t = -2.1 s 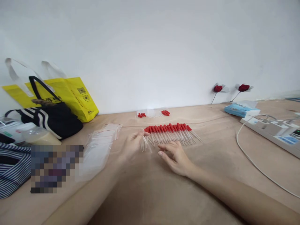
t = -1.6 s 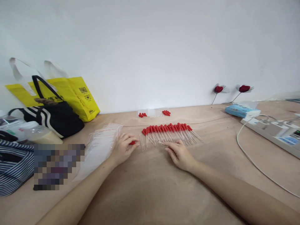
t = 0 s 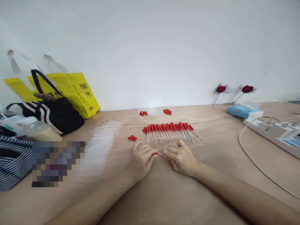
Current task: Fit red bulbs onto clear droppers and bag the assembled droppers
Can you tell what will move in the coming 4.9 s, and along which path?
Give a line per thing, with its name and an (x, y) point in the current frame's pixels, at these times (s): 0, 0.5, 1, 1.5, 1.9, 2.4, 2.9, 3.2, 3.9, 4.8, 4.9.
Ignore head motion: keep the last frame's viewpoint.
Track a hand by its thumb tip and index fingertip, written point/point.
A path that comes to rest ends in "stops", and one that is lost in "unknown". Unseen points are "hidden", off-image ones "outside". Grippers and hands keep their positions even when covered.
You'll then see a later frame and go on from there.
red rubber bulb: (155, 153) (156, 156) (152, 140) (146, 133) (143, 126) stops
clear dropper tube: (162, 153) (162, 156) (162, 145) (152, 149) (146, 139) stops
red rubber bulb: (134, 137) (134, 137) (134, 137) (134, 137) (134, 137) (134, 137) (133, 136) (137, 133) (164, 152) (170, 144) (169, 145)
clear dropper tube: hidden hidden hidden hidden hidden (140, 142) (140, 142) (140, 142) (138, 143) (156, 142) (157, 143)
left hand: (156, 154)/(158, 155) (158, 157)/(159, 159) (150, 142)/(143, 137) (149, 136)/(145, 131) (146, 130)/(144, 125) (140, 130)/(138, 129) (136, 139)/(133, 138) (137, 135)/(136, 133) (138, 134)/(132, 139) (153, 142)/(155, 145) (152, 146)/(158, 147)
right hand: (168, 154)/(164, 155) (166, 157)/(162, 158) (166, 152)/(158, 143) (157, 164)/(153, 147) (161, 162)/(155, 152) (161, 162)/(156, 154) (162, 161)/(156, 155) (162, 159)/(156, 151) (164, 154)/(162, 153) (169, 145)/(170, 144) (167, 147)/(171, 147)

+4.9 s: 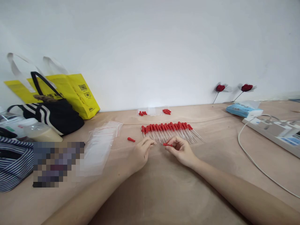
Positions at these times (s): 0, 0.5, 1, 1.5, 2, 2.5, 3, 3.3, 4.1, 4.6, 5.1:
red rubber bulb: (167, 144) (164, 148) (163, 151) (164, 153) (167, 149) (165, 153) (164, 149) (159, 142) (138, 126) (141, 128) (135, 131)
clear dropper tube: (155, 143) (157, 149) (156, 151) (156, 153) (156, 150) (157, 153) (157, 150) (151, 143) (137, 137) (142, 139) (138, 140)
left hand: (150, 145)/(157, 146) (156, 151)/(157, 150) (156, 153)/(158, 151) (157, 154)/(159, 152) (154, 151)/(153, 151) (155, 154)/(154, 158) (157, 152)/(158, 150) (151, 145)/(154, 147) (140, 133)/(138, 128) (143, 132)/(140, 130) (133, 137)/(133, 133)
right hand: (166, 147)/(170, 147) (164, 150)/(158, 148) (163, 154)/(158, 152) (162, 155)/(157, 154) (164, 151)/(162, 149) (164, 156)/(161, 156) (162, 154)/(160, 153) (163, 153)/(163, 142) (167, 150)/(162, 145) (166, 152)/(162, 147) (164, 152)/(162, 153)

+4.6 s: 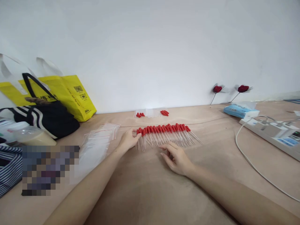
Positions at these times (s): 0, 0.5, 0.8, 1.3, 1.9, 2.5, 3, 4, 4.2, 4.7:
red rubber bulb: (138, 131) (131, 135) stops
clear dropper tube: (139, 142) (134, 144) (134, 144) (134, 144) (134, 144) (134, 144) (134, 144) (134, 144) (134, 144) (129, 149)
red rubber bulb: hidden (129, 143) (127, 142) (128, 141) (141, 147) (147, 152) (147, 155) (149, 160) (147, 152) (136, 138)
clear dropper tube: (141, 144) (141, 144) (141, 144) (151, 144) (164, 144) (158, 152) (156, 155) (158, 159) (157, 155) (142, 150)
left hand: (140, 135)/(138, 132) (130, 140)/(130, 136) (128, 144)/(130, 142) (129, 143)/(131, 144) (138, 148)/(143, 146) (148, 153)/(152, 152) (150, 156)/(151, 157) (154, 161)/(155, 162) (151, 155)/(152, 148) (138, 135)/(138, 135)
right hand: (164, 155)/(159, 150) (161, 155)/(160, 156) (142, 146)/(143, 145) (136, 138)/(137, 139) (172, 149)/(165, 146) (165, 157)/(157, 153) (165, 159)/(158, 158) (162, 160)/(158, 162) (162, 158)/(157, 156) (160, 167)/(153, 153)

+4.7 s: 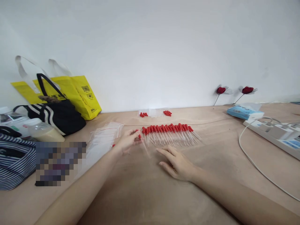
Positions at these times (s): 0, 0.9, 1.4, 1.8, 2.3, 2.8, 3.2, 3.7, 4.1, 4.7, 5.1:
red rubber bulb: (114, 146) (116, 146) (141, 131) stops
clear dropper tube: (126, 151) (126, 152) (143, 142) stops
clear zip bag: (97, 151) (97, 151) (97, 151) (97, 151) (97, 151) (120, 168) (145, 186) (144, 183) (162, 195) (174, 169) (172, 175)
left hand: (141, 133)/(141, 133) (120, 150)/(121, 151) (135, 136)/(138, 136) (137, 135)/(136, 130) (126, 140)/(123, 138) unknown
right hand: (162, 163)/(156, 151) (171, 154)/(165, 151) (172, 154)/(166, 151) (171, 154)/(166, 152) (172, 154)/(166, 152) (172, 154)/(166, 152) (171, 163)/(168, 163) (170, 172)/(163, 172) (173, 172)/(164, 156) (180, 136)/(172, 145) (163, 179)/(157, 159)

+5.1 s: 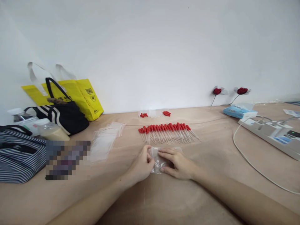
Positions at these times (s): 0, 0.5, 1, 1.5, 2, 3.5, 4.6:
red rubber bulb: (140, 131) (140, 131) (140, 131) (140, 131) (141, 131) (140, 156) (143, 157)
clear dropper tube: (143, 139) (143, 139) (143, 139) (143, 139) (144, 140) (150, 159) (154, 159)
left hand: (152, 161)/(153, 149) (153, 156)/(146, 150) (162, 157)/(157, 162) (161, 153)/(159, 159) (142, 128)/(141, 128) (140, 157)/(141, 157) (145, 158)/(145, 157)
right hand: (162, 172)/(157, 155) (166, 170)/(160, 152) (167, 174)/(160, 148) (160, 176)/(157, 145) stops

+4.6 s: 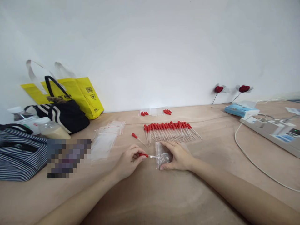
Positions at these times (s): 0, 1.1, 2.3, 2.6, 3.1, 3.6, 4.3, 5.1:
red rubber bulb: (145, 127) (145, 127) (145, 127) (145, 127) (145, 127) (145, 127) (145, 128) (123, 146)
red rubber bulb: (143, 155) (160, 162) stops
clear dropper tube: (155, 157) (171, 161) stops
red rubber bulb: (135, 136) (135, 136) (124, 153) (125, 151) (127, 152) (152, 155) (159, 156) (159, 156)
clear dropper tube: (142, 142) (142, 142) (138, 157) (139, 154) (140, 155) (164, 154) (170, 155) (170, 155)
clear zip bag: (172, 155) (168, 156) stops
left hand: (145, 156)/(146, 156) (151, 161)/(149, 160) (124, 153)/(125, 155) (124, 152)/(125, 154) (125, 152)/(126, 153) (150, 158)/(147, 156) (147, 124)/(145, 126) (125, 141)/(122, 145)
right hand: (161, 171)/(159, 143) (170, 172)/(164, 148) stops

